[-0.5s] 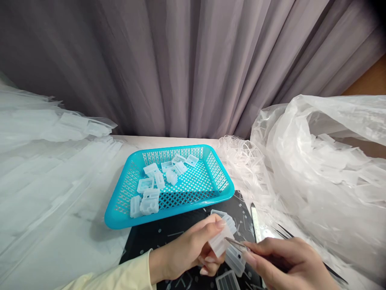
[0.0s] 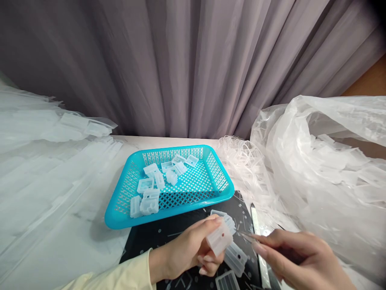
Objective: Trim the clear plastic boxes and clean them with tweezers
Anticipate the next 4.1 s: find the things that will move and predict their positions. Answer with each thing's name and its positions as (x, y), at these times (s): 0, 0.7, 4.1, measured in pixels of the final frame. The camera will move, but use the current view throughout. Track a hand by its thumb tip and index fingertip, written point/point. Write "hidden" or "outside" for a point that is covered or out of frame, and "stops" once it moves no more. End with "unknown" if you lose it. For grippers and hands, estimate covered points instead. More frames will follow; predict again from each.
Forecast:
silver metal tweezers: (250, 238) (272, 219) (275, 253)
clear plastic box: (220, 239) (214, 229) (204, 273)
left hand: (223, 215)/(219, 238) (217, 209)/(210, 238) (177, 200)/(184, 172)
right hand: (251, 245)/(253, 262) (275, 222)/(284, 234) unknown

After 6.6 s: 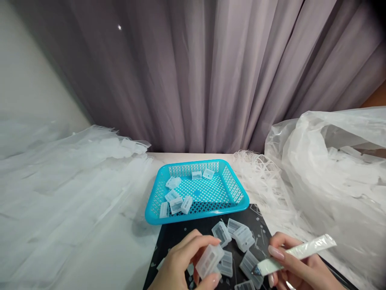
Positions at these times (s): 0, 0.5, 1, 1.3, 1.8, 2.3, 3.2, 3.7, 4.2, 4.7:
white utility knife: (298, 253) (295, 256) (297, 259) (296, 259) (294, 260) (294, 262) (295, 265) stops
clear plastic box: (209, 261) (222, 257) (241, 256) stops
clear plastic box: hidden hidden (213, 275) (213, 272) (213, 261) (207, 237) stops
clear plastic box: hidden hidden hidden hidden hidden hidden (193, 267) (205, 270) (204, 268) (200, 270)
clear plastic box: hidden hidden (172, 239) (172, 239) (172, 239) (172, 239) hidden hidden hidden (177, 254)
left hand: (215, 279)/(218, 247) (216, 277)/(221, 230) (208, 275)/(219, 272) (211, 256)/(216, 266) (218, 262)/(232, 273) (206, 237)/(213, 221) (194, 255)/(201, 266) (205, 265)/(214, 284) (209, 282)/(229, 281) (171, 267)/(178, 240)

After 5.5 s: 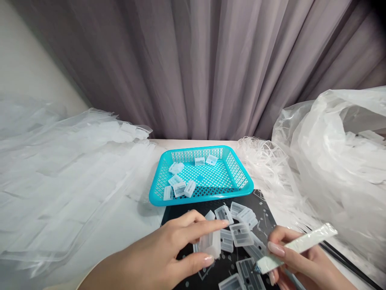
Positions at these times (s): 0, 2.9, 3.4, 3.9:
white utility knife: (297, 247) hidden hidden (288, 241)
clear plastic box: (212, 160) (238, 223) (249, 251) (248, 248)
left hand: (211, 260)/(223, 226) (226, 223)/(235, 186) (248, 234)/(249, 239) (251, 236)/(251, 240)

